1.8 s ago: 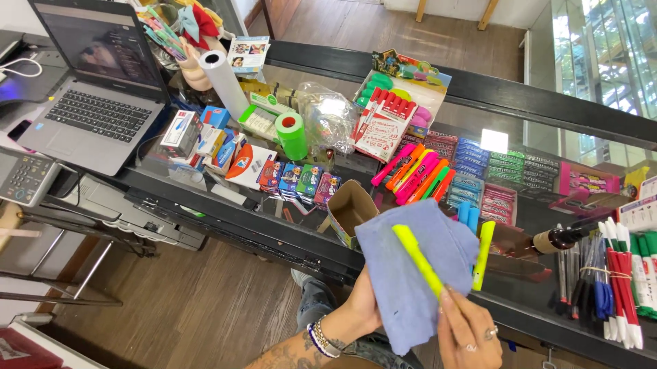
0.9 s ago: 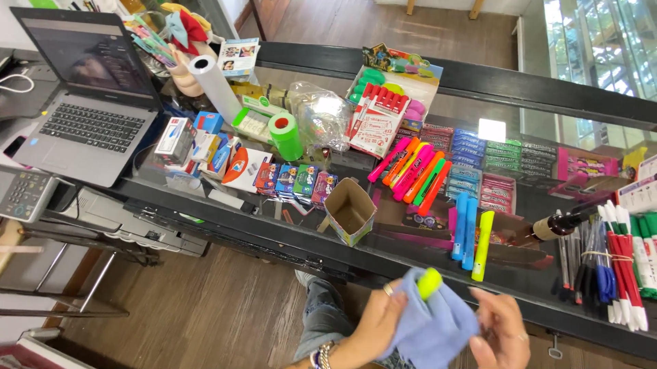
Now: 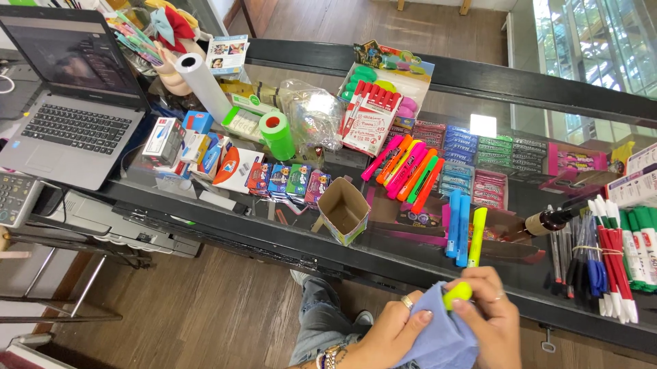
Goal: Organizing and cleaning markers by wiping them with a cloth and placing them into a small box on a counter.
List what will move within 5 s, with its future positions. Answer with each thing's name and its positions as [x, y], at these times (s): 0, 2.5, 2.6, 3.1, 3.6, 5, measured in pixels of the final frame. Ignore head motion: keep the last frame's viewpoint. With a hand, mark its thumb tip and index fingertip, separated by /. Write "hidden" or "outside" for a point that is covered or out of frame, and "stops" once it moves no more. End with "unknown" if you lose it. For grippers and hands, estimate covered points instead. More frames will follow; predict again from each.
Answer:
light blue cloth: [439, 333] [401, 255] [410, 245] [395, 235] [430, 270] [377, 297]
yellow highlighter: [454, 298] [490, 246] stops
yellow highlighter: [401, 162] [426, 271] [409, 265] [389, 270] [389, 247] [512, 260]
left hand: [430, 310]/[425, 320] [393, 320]/[406, 322] [390, 304]/[403, 307] [367, 237]/[384, 237] [389, 274]/[412, 261] [372, 306]/[395, 309]
right hand: [452, 300]/[448, 287] [436, 301]/[449, 292] [417, 304]/[428, 300] [396, 331]/[388, 302] [400, 309]/[458, 296] [503, 248]/[523, 236]

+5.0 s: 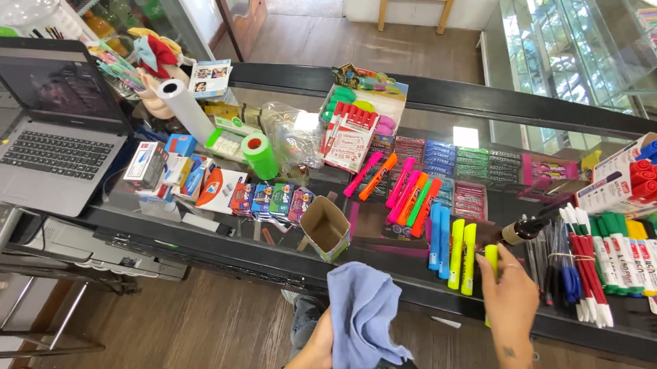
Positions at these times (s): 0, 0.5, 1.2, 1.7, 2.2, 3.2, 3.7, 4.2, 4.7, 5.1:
light blue cloth: [363, 313] [371, 308] [381, 300] [409, 262] [406, 318] [329, 314] [364, 308] [382, 296] [367, 305] [360, 276]
yellow highlighter: [491, 269] [473, 274] stops
red-orange highlighter: [426, 207] [426, 207] [447, 213] [396, 299] [402, 256] [374, 244] [380, 249] stops
orange highlighter: [413, 198] [413, 198] [413, 198] [413, 198] [413, 198] [413, 198] [413, 198] [413, 198] [385, 188] [347, 314]
right hand: [481, 257]/[500, 245] [414, 243]/[419, 226] [452, 252]/[449, 247] [397, 341]/[394, 316] [382, 354]/[441, 325] [399, 225]/[423, 212] [391, 219]/[412, 194] [390, 201]/[379, 197] [392, 205]/[385, 194] [357, 345]/[377, 343]

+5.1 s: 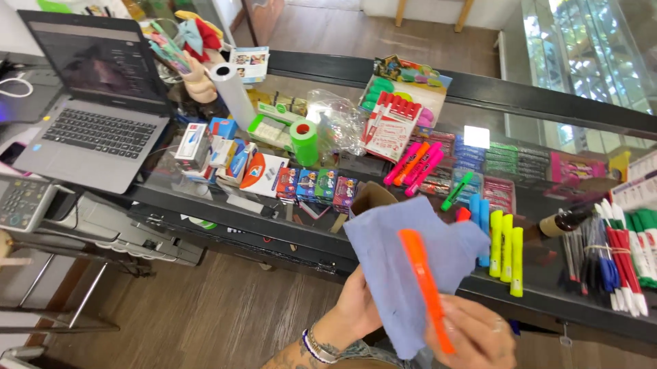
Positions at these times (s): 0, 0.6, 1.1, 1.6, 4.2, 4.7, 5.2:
light blue cloth: [413, 261] [443, 295] [415, 334] [411, 340] hidden hidden [429, 277]
orange highlighter: [427, 291] [415, 286] [422, 281] [431, 287] hidden hidden [448, 231]
orange highlighter: [411, 164] [411, 164] [411, 164] [411, 164] [476, 252] [412, 260] [417, 231]
left hand: [352, 287]/[360, 297] [407, 291]/[422, 295] [393, 305]/[412, 312] [405, 309]/[422, 309] unknown
right hand: [420, 324]/[444, 322] [411, 342]/[432, 339] [462, 298]/[443, 275] [427, 290]/[425, 288] [509, 285]/[525, 280] [429, 311]/[437, 283] [518, 293]/[491, 281]

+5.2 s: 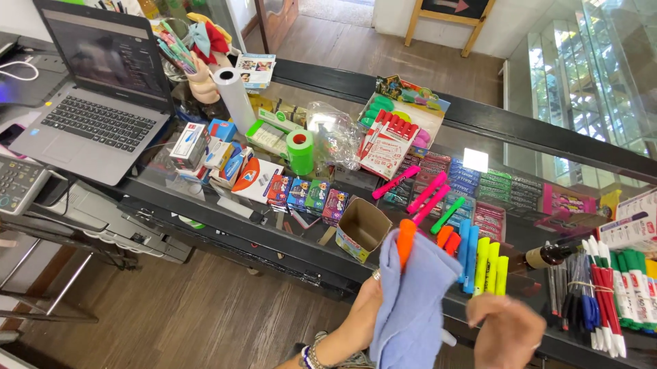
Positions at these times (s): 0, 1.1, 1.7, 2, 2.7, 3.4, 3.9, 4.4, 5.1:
light blue cloth: [413, 297] [371, 326] [366, 317] [363, 314] [364, 290] [366, 280] [408, 318] [465, 360] [401, 343]
orange highlighter: [404, 249] [421, 246] [425, 251] stops
green highlighter: [448, 215] [448, 215] [448, 215] [439, 209] [462, 184] [352, 317] [409, 273] [557, 317] [533, 304]
left hand: [390, 318]/[420, 305] [356, 304]/[374, 304] [352, 295]/[367, 293] [349, 290]/[365, 288] [343, 274]/[356, 265] [329, 287]/[344, 270] [378, 292]/[395, 295] [460, 340]/[467, 336] [386, 317]/[388, 310]
right hand: [499, 321]/[473, 306] [426, 221]/[432, 221] [418, 230]/[443, 211] [439, 214]/[431, 213] [467, 210]/[457, 202] [361, 336]/[354, 309] [487, 330]/[471, 313] [558, 296]/[549, 294] [404, 285]/[398, 262]

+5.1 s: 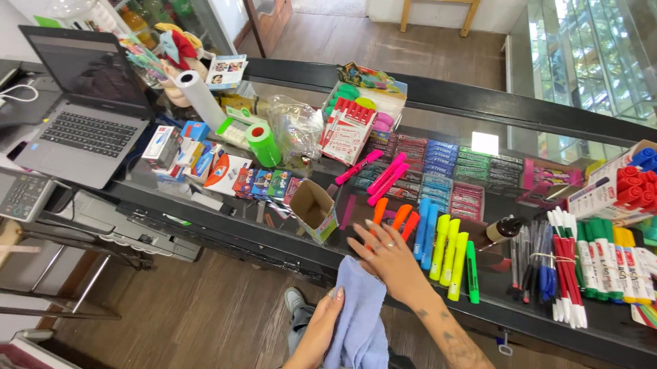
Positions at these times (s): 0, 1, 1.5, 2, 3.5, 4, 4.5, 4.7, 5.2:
light blue cloth: [357, 316] [334, 317] [348, 295] [361, 275] hidden hidden [359, 294] [347, 290] [352, 294]
pink highlighter: [389, 183] [384, 181] [365, 268] [334, 293] [365, 229] stops
pink highlighter: [387, 173] [387, 173] [387, 173] [387, 173] [387, 173] [389, 174] [346, 313] [334, 309] [341, 292]
left hand: [340, 291]/[349, 287] [311, 289]/[364, 318] unknown
right hand: [362, 262]/[354, 240] [385, 196]/[367, 186] [389, 274]/[398, 274] [360, 351]/[347, 322] [381, 197]/[387, 188] [407, 182]/[391, 163] [345, 329]/[337, 320] [345, 334]/[331, 322] [350, 351]/[348, 340]

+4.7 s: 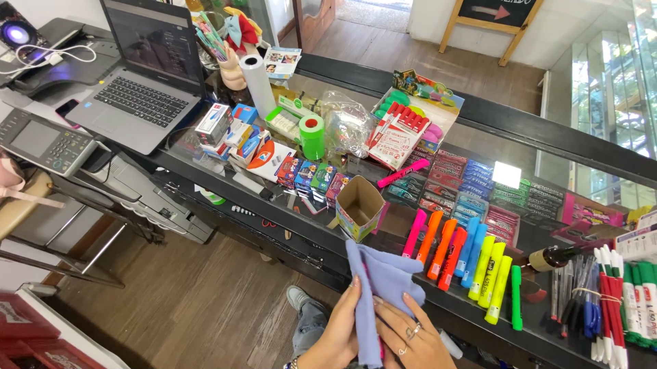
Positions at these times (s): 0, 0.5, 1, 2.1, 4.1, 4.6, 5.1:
light blue cloth: [382, 292] [389, 297] [395, 294] [412, 323] [341, 312] [347, 303] [353, 294]
pink highlighter: [374, 307] [383, 293] hidden [405, 271] [404, 227] stops
pink highlighter: [402, 173] [402, 173] [402, 173] [402, 173] [402, 173] [411, 173] [395, 283]
left hand: [357, 277]/[374, 283] [366, 277]/[387, 277] [372, 283]/[378, 261] [393, 307]/[407, 292] [322, 320]/[340, 321] unknown
right hand: [380, 335]/[368, 320] [384, 353]/[381, 341] [411, 328]/[405, 329] [417, 341]/[417, 324] [403, 190]/[406, 186] [411, 192]/[395, 183] [404, 331]/[411, 331]

